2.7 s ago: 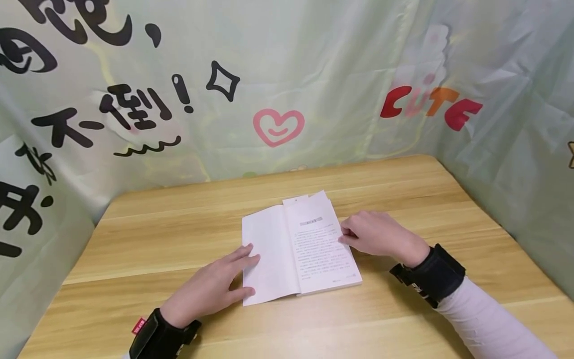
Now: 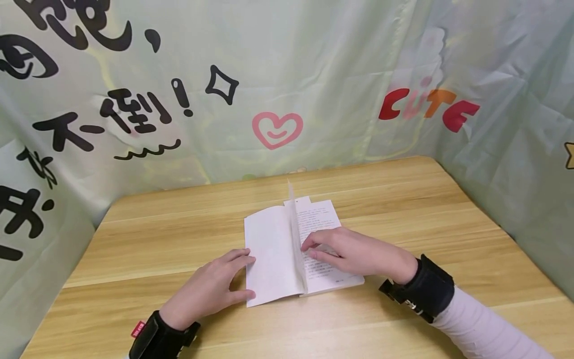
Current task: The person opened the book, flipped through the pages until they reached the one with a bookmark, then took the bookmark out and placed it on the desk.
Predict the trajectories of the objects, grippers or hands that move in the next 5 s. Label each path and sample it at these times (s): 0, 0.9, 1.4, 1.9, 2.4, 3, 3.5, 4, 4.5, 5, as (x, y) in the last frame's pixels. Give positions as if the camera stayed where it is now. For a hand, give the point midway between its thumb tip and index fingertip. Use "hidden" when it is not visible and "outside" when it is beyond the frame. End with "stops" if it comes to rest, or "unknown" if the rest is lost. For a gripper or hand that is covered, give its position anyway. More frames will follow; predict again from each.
left hand: (259, 279) (258, 277) (256, 273) (247, 256) (247, 250) (261, 266) (265, 277) (264, 281) stops
right hand: (312, 256) (306, 270) (304, 275) (303, 278) (302, 281) (302, 283) (302, 284) (302, 285) (307, 279) (308, 280)

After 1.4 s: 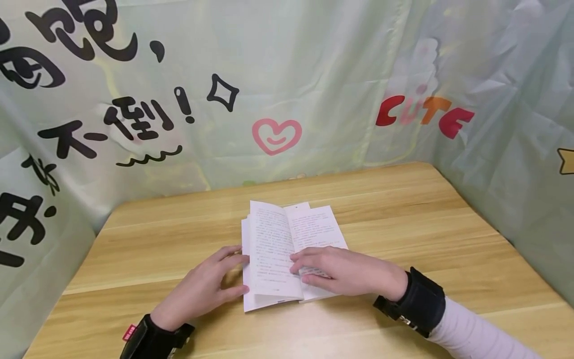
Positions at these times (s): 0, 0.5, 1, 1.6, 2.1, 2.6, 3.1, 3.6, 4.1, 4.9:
left hand: (256, 277) (247, 260) (247, 254) (260, 270) (265, 280) (264, 285) stops
right hand: (303, 278) (302, 282) (302, 284) (301, 287) (301, 288) (302, 288) (306, 283) (308, 283) (313, 271) (340, 237)

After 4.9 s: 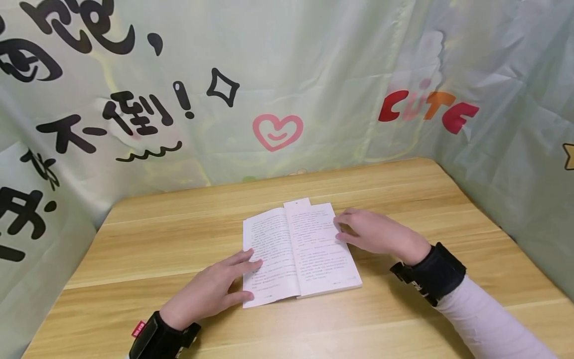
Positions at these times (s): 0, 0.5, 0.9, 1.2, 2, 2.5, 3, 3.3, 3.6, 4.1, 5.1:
right hand: (341, 234) (343, 232) (343, 233) (344, 232) (344, 224) (343, 223) (344, 233) (334, 232) (322, 236) (307, 259) (300, 271)

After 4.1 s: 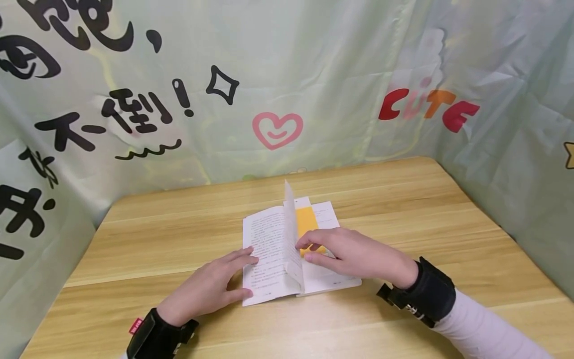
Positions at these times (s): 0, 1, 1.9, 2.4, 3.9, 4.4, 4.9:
left hand: (259, 279) (258, 278) (255, 271) (250, 264) (261, 259) (264, 266) (266, 270)
right hand: (307, 258) (300, 270) (299, 277) (297, 279) (297, 283) stops

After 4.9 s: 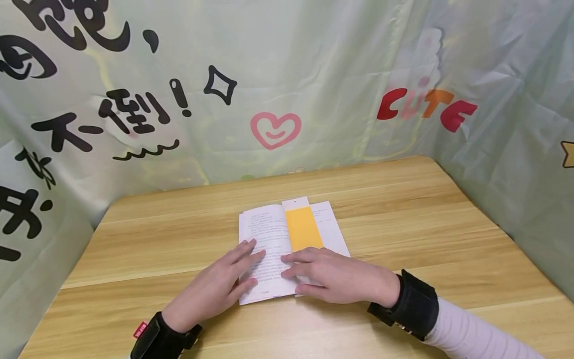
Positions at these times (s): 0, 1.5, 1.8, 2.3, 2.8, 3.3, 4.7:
yellow and white bookmark: (305, 234) (305, 234) (305, 234) (305, 236) (305, 237) (304, 235) (320, 226)
right hand: (295, 286) (303, 249) (311, 217) (313, 211) (309, 208) (308, 209) (325, 198)

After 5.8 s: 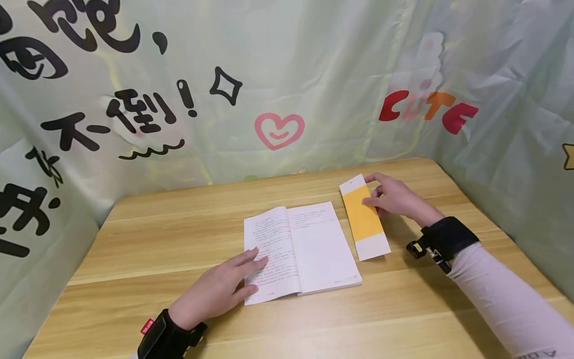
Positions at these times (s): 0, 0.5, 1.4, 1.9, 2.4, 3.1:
right hand: (369, 193) (374, 198) (375, 206) stops

